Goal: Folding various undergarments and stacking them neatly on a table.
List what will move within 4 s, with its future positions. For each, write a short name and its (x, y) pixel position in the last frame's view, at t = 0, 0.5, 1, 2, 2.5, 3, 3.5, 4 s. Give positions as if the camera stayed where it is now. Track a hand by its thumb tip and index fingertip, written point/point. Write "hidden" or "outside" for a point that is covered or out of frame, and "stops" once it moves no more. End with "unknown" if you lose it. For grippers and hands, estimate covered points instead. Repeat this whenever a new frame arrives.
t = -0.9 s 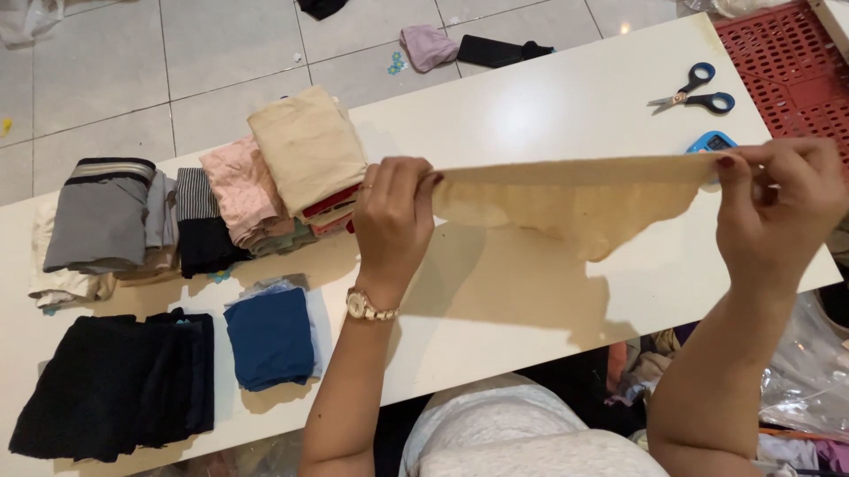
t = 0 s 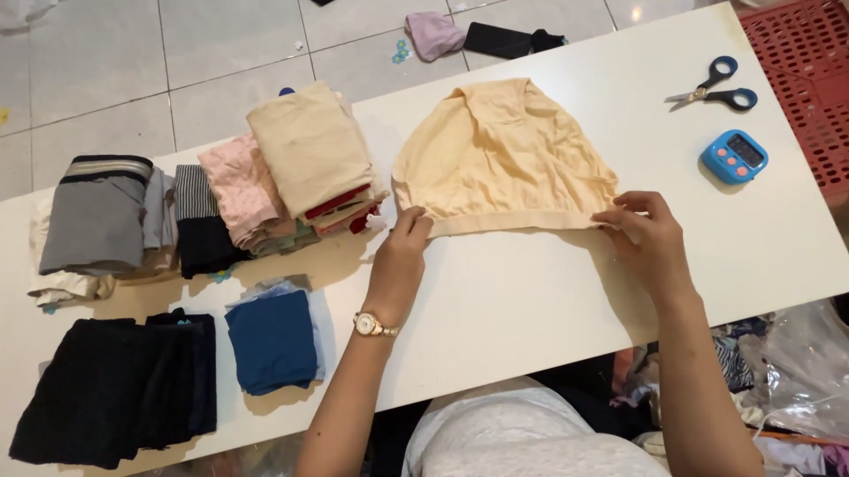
pale yellow underwear: (504, 166) (517, 223) (525, 247) (509, 221) (508, 213) (506, 223) (521, 156) (503, 196)
left hand: (413, 236)/(428, 225) (441, 291)/(433, 291) (451, 324)/(437, 317) (425, 199)/(415, 206) (418, 195)/(411, 200) (476, 216)/(460, 182) (472, 171)/(476, 168) (445, 262)/(435, 231)
right hand: (605, 225)/(599, 215) (645, 262)/(648, 247) (683, 262)/(669, 246) (601, 155)/(596, 131) (602, 150)/(590, 133) (534, 199)/(522, 169) (578, 155)/(565, 150) (570, 222)/(578, 188)

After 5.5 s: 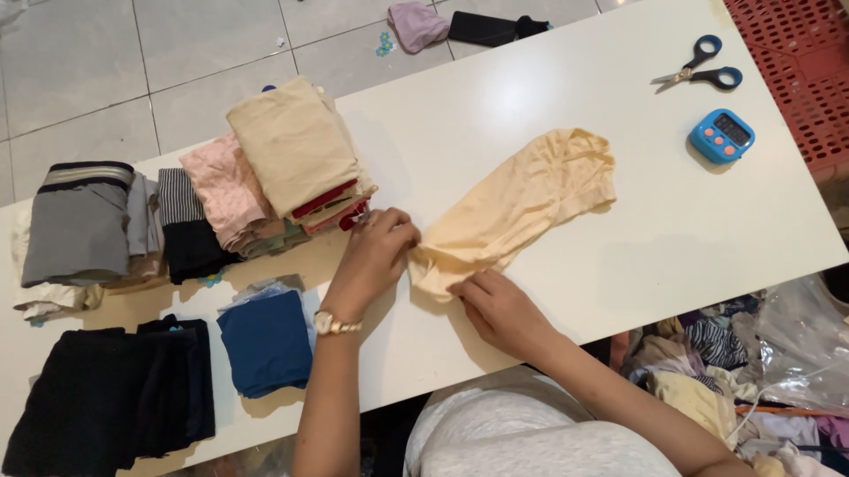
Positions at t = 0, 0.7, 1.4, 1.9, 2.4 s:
pale yellow underwear: (517, 209) (524, 214) (543, 202) (539, 202) (527, 219)
left hand: (406, 248)/(415, 252) (486, 172)/(492, 171) (483, 238)/(501, 195) (482, 233)/(493, 228) (499, 270)/(498, 241)
right hand: (463, 301)/(457, 298) (567, 235)/(561, 220) (510, 262)/(534, 226) (513, 261)/(529, 232) (535, 271)/(548, 248)

